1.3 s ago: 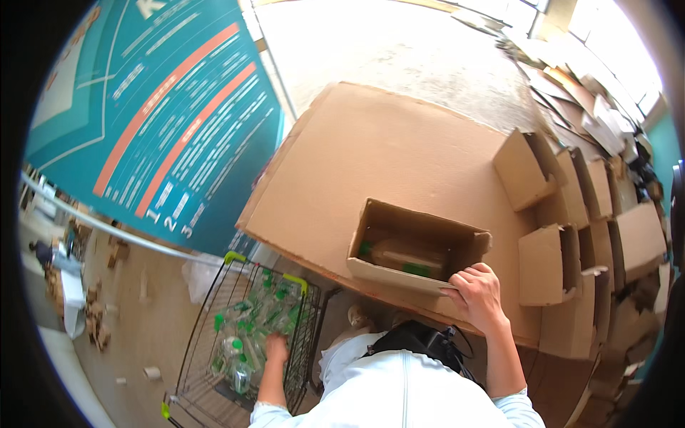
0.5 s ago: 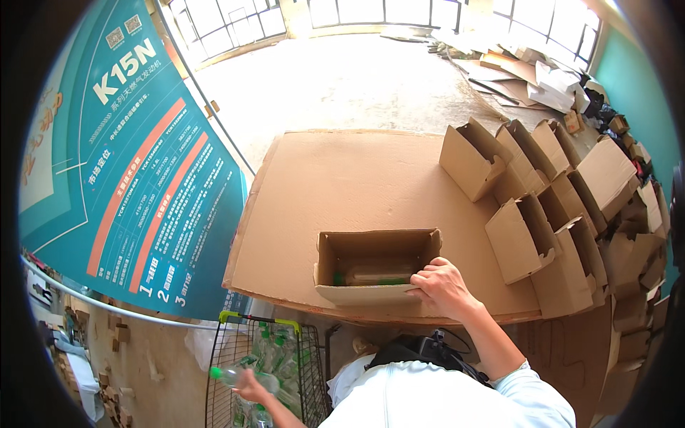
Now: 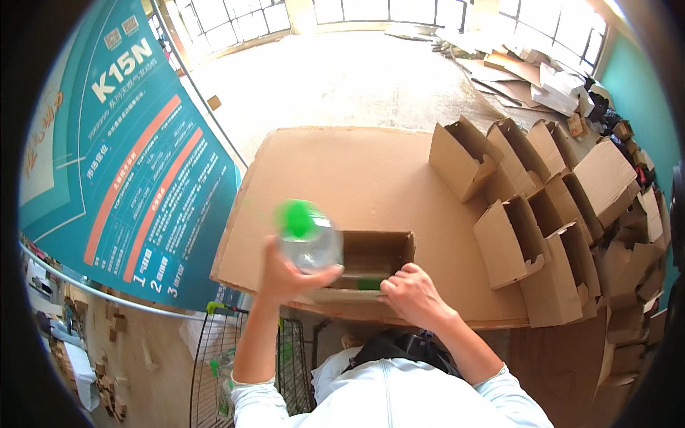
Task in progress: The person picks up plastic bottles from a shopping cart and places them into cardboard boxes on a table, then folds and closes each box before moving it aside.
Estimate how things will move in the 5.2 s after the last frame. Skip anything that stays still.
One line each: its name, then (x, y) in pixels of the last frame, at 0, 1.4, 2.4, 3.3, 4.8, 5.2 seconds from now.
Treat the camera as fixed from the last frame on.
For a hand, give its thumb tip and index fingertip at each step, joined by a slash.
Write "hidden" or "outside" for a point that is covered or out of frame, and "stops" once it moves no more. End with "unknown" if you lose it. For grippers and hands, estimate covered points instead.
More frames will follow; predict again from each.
wide brown cardboard box: (359, 267) (351, 261) (351, 261) (356, 258) (268, 148) (268, 148)
brown cardboard box: (463, 158) (463, 158) (463, 158) (463, 158) (463, 158) (440, 162)
clear bottle with green cap: (309, 239) (367, 246) hidden hidden hidden hidden
left hand: (334, 271)/(319, 229) (228, 290)/(209, 238) (326, 268)/(318, 223) (340, 302)/(339, 241) (344, 309)/(333, 279) (296, 319)/(276, 301)
right hand: (380, 296)/(393, 295) (528, 280)/(540, 239) (397, 258)/(405, 207) (409, 281)/(423, 241) (415, 271)/(426, 243) (446, 163)/(453, 138)

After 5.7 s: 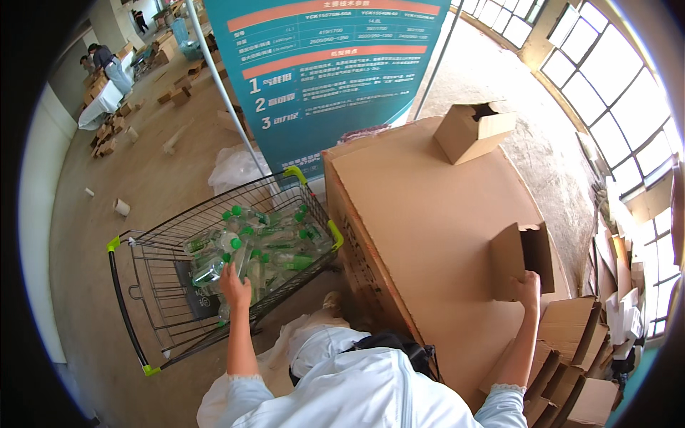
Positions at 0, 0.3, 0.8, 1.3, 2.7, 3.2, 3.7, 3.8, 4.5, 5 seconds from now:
brown cardboard box: (521, 262) (461, 262) (454, 284) (454, 281) (441, 266) (437, 269) (411, 150) (409, 143) (421, 137) (418, 132)
small brown cardboard box: (567, 330) (567, 330) (567, 330) (567, 330) (567, 330) (567, 330) (567, 330) (567, 330) (567, 330) (492, 296)
clear bottle with green cap: (240, 262) (241, 268) (248, 259) (481, 237) hidden hidden hidden hidden hidden hidden
left hand: (246, 278)/(233, 265) (248, 264)/(240, 254) (254, 263)/(244, 247) (470, 276)/(491, 237) (413, 252)/(448, 219) (399, 268)/(441, 257) (398, 174)/(406, 144) (399, 160)/(405, 131) (400, 160)/(409, 136) (233, 231)/(224, 212)
right hand: (515, 279)/(518, 277) (464, 300)/(469, 298) (445, 322)/(449, 323) (440, 319)/(442, 320) (431, 305)/(482, 270) (433, 306)/(454, 275) (405, 201)/(412, 172) (397, 221)/(402, 191) (504, 389)/(530, 390) (486, 334)/(488, 332)

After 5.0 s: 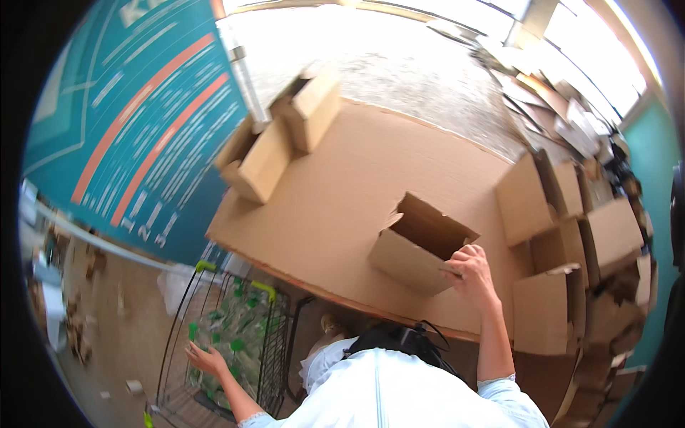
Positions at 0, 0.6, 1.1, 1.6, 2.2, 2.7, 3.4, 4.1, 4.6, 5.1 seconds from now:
small brown cardboard box: (422, 244) (354, 252) (355, 251) (359, 261) (335, 264) (340, 262) (331, 268) (304, 247) (260, 226) (331, 152)
clear bottle with green cap: hidden (239, 408) (237, 409) (193, 302) (352, 269) hidden hidden hidden hidden hidden
left hand: (209, 352)/(190, 345) (253, 388)/(237, 389) (246, 387)/(227, 389) (185, 329)/(172, 283) (334, 289)/(336, 265) (336, 278)/(330, 248) (304, 274)/(293, 233) (295, 281)/(290, 243) (257, 259)/(247, 226) (328, 174)/(320, 148)
right hand: (445, 277)/(445, 273) (378, 286)/(381, 282) (378, 285)/(382, 283) (380, 295)/(384, 291) (373, 301)/(374, 296) (373, 295)/(379, 274) (366, 279)/(358, 245) (339, 249)/(314, 229) (288, 263)/(275, 227) (361, 276)/(365, 242)

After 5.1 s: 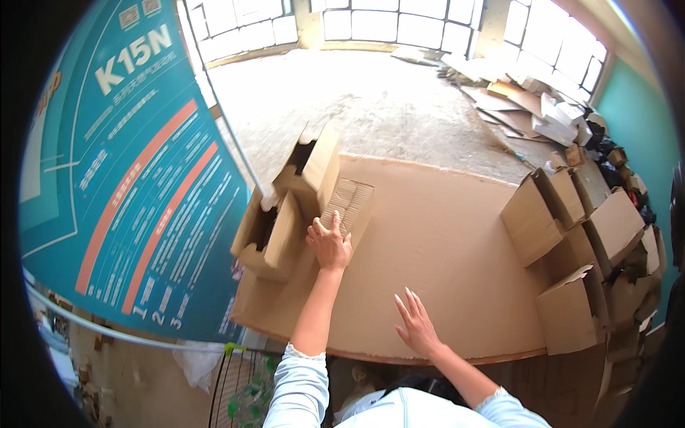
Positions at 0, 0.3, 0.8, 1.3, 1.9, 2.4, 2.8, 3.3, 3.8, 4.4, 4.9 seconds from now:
small brown cardboard box: (347, 214) (348, 176) stops
large brown cardboard box: (534, 217) (534, 217) (534, 217) (516, 215) (382, 315) (398, 318) (394, 321) (385, 321) (398, 306) (391, 306) (398, 308)
clear bottle with green cap: hidden hidden hidden hidden (266, 418) (259, 412) (243, 379) (376, 311) (391, 308) stops
left hand: (347, 236)/(335, 212) (347, 191)/(335, 173) (342, 224)/(338, 194) (254, 396)/(240, 390) (282, 416)/(270, 412) (264, 419)/(249, 412) (263, 410)/(221, 349) (370, 325)/(373, 309) (385, 303)/(380, 290) (301, 416)/(281, 416) (285, 422)/outside
right hand: (397, 328)/(397, 297) (465, 346)/(481, 317) (539, 241)/(555, 216) (509, 240)/(515, 233) (433, 341)/(431, 336) (439, 351)/(441, 345) (437, 357)/(439, 353) (423, 354)/(425, 352) (429, 339)/(435, 338) (442, 333)/(445, 328) (434, 341)/(441, 340)

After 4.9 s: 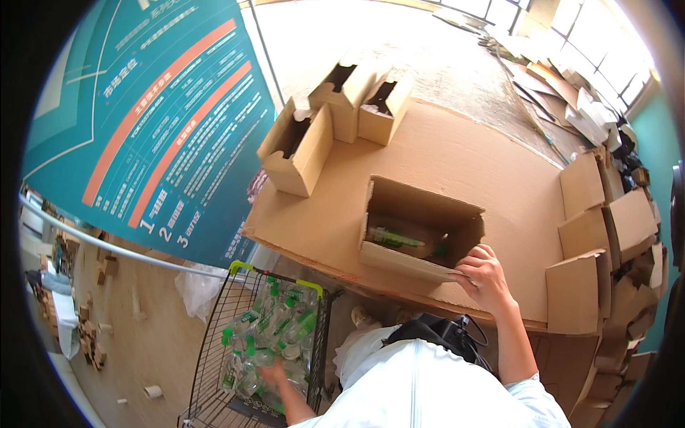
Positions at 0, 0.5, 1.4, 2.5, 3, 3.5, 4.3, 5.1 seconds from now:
large brown cardboard box: (421, 232) (418, 234) (436, 233) (414, 233) (413, 226) (369, 171) (356, 155) (360, 158)
clear bottle with green cap: (268, 362) (250, 252) (387, 247) hidden hidden hidden hidden hidden
left hand: (277, 356)/(254, 364) (265, 290)/(210, 208) (385, 264)/(387, 250) (381, 236)/(392, 187) (369, 258)/(394, 200) (380, 210)/(347, 173) (363, 188)/(333, 158) (349, 182)/(323, 154)
right hand: (451, 276)/(458, 276) (440, 281)/(446, 280) (441, 272)/(447, 273) (430, 255)/(437, 212) (441, 252)/(431, 210) (401, 159)/(375, 129) (381, 165)/(380, 127) (534, 267)/(553, 243)

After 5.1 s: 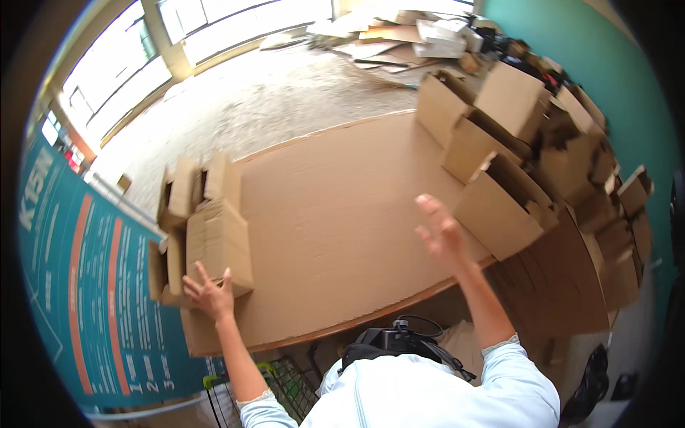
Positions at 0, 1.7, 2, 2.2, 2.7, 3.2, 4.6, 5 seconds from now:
large brown cardboard box: (505, 208) (303, 269) (308, 271) (308, 271) (306, 273) (304, 273) (320, 284) (319, 283)
clear bottle with green cap: hidden (268, 408) (267, 407) (265, 409) (257, 417) outside hidden (332, 285)
left hand: (227, 271)/(196, 262) (280, 400)/(266, 396) (285, 399)/(267, 395) (288, 400)/(266, 395) (268, 410)/(251, 418) outside (329, 280)/(327, 279) (314, 288)/(312, 280)
right hand: (421, 233)/(422, 200) (360, 289)/(355, 284) (362, 295)/(362, 291) (358, 296)/(360, 291) (352, 297)/(356, 293) (346, 296)/(349, 291) (365, 312)/(361, 311) (371, 303)/(365, 301)

